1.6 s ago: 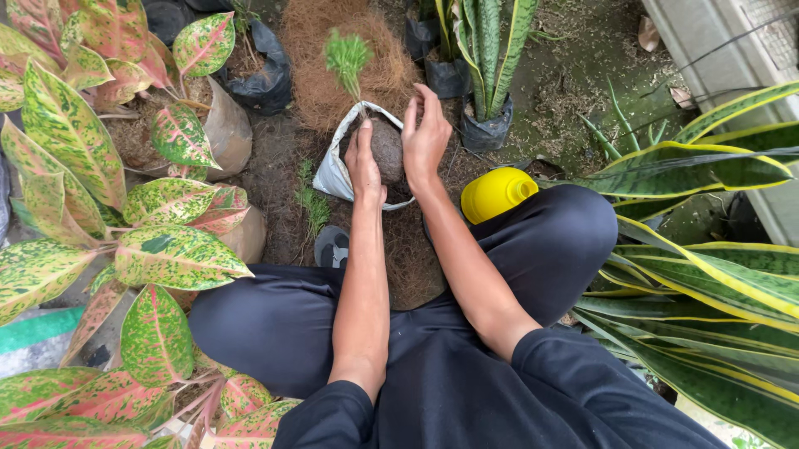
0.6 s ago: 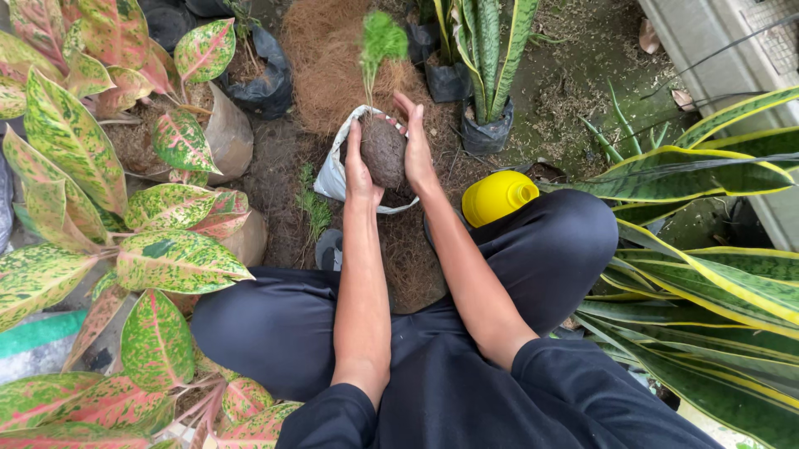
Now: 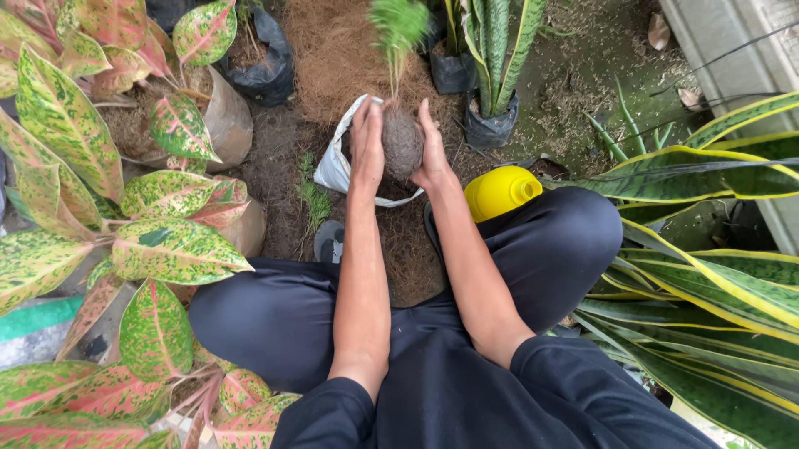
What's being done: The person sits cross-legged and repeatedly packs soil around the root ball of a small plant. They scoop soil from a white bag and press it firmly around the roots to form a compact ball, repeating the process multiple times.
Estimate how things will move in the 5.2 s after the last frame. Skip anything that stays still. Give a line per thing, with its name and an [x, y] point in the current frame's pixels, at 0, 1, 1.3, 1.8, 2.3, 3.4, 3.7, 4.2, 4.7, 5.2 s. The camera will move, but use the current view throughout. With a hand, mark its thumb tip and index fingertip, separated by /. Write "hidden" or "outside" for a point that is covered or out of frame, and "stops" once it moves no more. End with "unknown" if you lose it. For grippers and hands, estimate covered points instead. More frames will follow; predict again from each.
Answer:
small green plant with soil root ball: [401, 140] [399, 135] [389, 141] [384, 142] [411, 146] [429, 138] [428, 142] [424, 141] stops
left hand: [371, 109]/[372, 97] [368, 117]/[380, 119] [350, 120]/[359, 108] [336, 128]/[365, 124] [388, 151]/[367, 134] [414, 179]/[385, 147] [412, 177]/[385, 155] [383, 154]/[368, 147] [379, 147]/[379, 147] [371, 150]/[370, 142]
right hand: [428, 101]/[382, 113] [422, 111]/[392, 114] [409, 119]/[383, 124] [419, 114]/[391, 114] [432, 119]/[399, 118] [453, 116]/[427, 110] [452, 122]/[425, 114] [449, 123]/[422, 116] stops

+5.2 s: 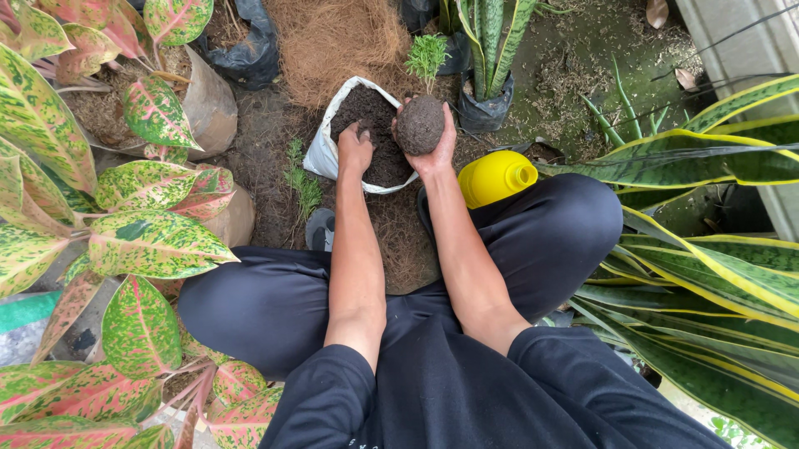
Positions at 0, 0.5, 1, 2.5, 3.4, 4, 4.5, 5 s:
left hand: [368, 131]/[367, 122] [359, 123]/[355, 124] [369, 129]/[355, 114] [371, 133]/[360, 127] [366, 119]/[359, 117] [364, 127]/[358, 113] [407, 165]/[365, 126] [402, 157]/[371, 140]

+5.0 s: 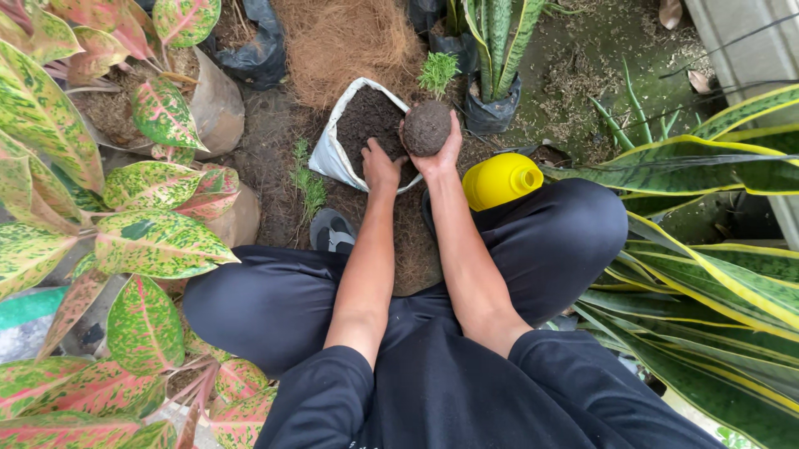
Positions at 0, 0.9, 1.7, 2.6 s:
left hand: [404, 158]/[373, 141] [369, 125]/[367, 129] [403, 151]/[390, 113] [366, 127]/[359, 107]

